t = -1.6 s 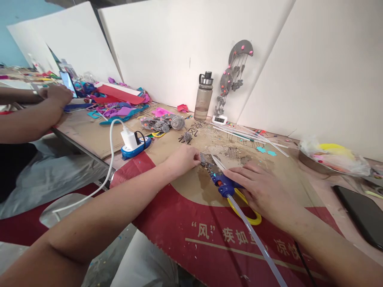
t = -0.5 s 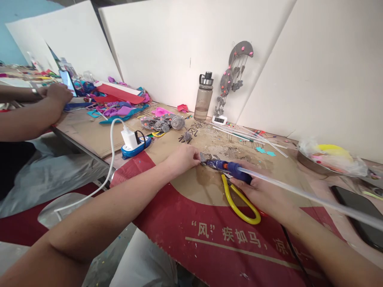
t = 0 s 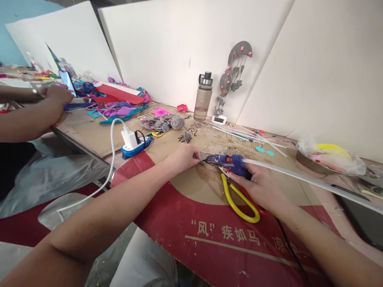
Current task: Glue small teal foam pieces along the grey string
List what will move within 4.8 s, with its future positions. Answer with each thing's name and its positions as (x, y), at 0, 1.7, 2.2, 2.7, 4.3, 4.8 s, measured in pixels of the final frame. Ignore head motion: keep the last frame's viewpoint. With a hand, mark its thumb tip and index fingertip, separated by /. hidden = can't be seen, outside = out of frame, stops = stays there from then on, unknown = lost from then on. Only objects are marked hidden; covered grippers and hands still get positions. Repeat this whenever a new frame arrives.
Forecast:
blue hot glue gun: (233, 163) (276, 149) (273, 157) hidden (270, 160) (284, 149)
grey crescent cutout: (203, 157) (200, 157) (207, 158) (199, 138) (179, 140) (179, 140)
left hand: (196, 161)/(199, 163) (199, 163)/(200, 154) (201, 158)/(199, 158) (189, 140)/(189, 141) (168, 129)/(163, 128) (225, 122)/(222, 125)
right hand: (229, 172)/(227, 166) (263, 155)/(269, 160) (260, 160)/(267, 161) unknown

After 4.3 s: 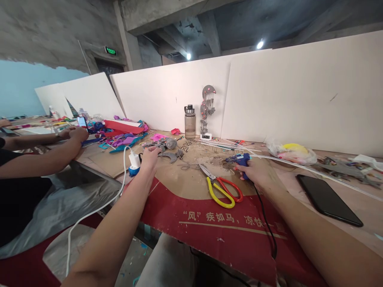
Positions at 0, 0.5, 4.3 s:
blue hot glue gun: (241, 161) (242, 151) (262, 172)
left hand: (163, 149)/(160, 149) (202, 139)/(201, 141) (263, 178)/(262, 173)
right hand: (233, 166)/(239, 166) (236, 158)/(241, 161) (268, 164)/(266, 163)

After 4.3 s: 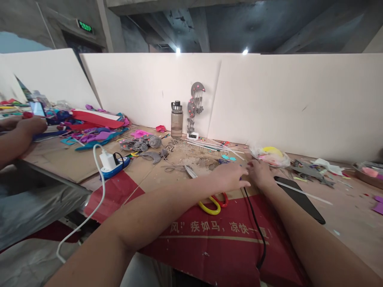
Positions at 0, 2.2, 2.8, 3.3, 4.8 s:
blue hot glue gun: (244, 174) (233, 169) stops
scissors with yellow and red handles: (211, 203) (278, 211) (282, 212) stops
small grey disc with string: (165, 153) (165, 150) (189, 151) (193, 156) (191, 156)
left hand: (248, 181)/(246, 177) (164, 155)/(165, 152) (190, 158)/(192, 147) (190, 156)/(192, 152) (197, 163)/(194, 154)
right hand: (250, 166)/(248, 165) (265, 196)/(264, 194) (191, 159)/(192, 151) (198, 159)/(196, 154) (199, 157)/(197, 159)

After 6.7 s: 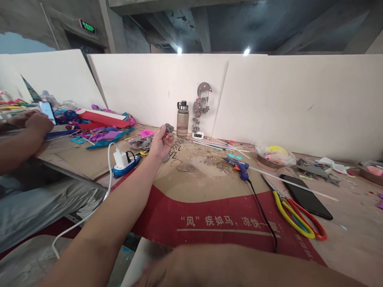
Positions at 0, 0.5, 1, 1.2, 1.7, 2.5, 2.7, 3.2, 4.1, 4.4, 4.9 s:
left hand: (165, 124)/(167, 128) (169, 126)/(169, 129) (172, 127)/(171, 130) stops
right hand: outside/(135, 264) (208, 164)/(206, 164) (185, 188)/(186, 197) (183, 188)/(181, 192) (198, 160)/(197, 162) (200, 151)/(197, 155) (189, 162)/(188, 172) (190, 158)/(189, 158) (193, 157)/(194, 160) (193, 158)/(193, 159) (195, 159)/(195, 162)

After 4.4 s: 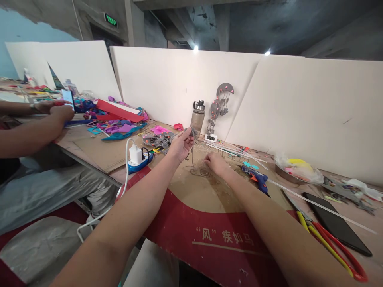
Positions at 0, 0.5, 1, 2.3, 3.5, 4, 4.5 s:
small grey disc with string: (193, 133) (193, 133) (195, 133) (193, 137) (198, 138) stops
left hand: (192, 127)/(190, 132) (191, 128)/(189, 133) (193, 128)/(190, 134) (193, 132)/(190, 134) (196, 134)/(194, 136) stops
right hand: (206, 161)/(206, 162) (208, 163)/(207, 166) (206, 162)/(205, 164) (158, 253)/(151, 248) unknown

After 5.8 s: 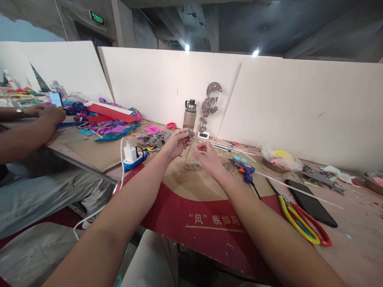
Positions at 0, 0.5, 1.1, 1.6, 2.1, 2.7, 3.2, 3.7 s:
small grey disc with string: (190, 134) (199, 144) (201, 149) (202, 149) (204, 144) (202, 147) (201, 152) (222, 169)
left hand: (189, 134)/(188, 131) (205, 152)/(202, 143) (207, 156)/(204, 147) (204, 154)/(202, 146) (205, 149)/(202, 141) (204, 154)/(205, 145) (204, 158)/(204, 149) (215, 175)/(233, 168)
right hand: (191, 154)/(193, 148) (202, 147)/(207, 145) (205, 148)/(207, 149) (208, 152)/(207, 152) (210, 148)/(208, 147) (206, 150)/(204, 148) (205, 154)/(203, 153) (195, 155)/(194, 150)

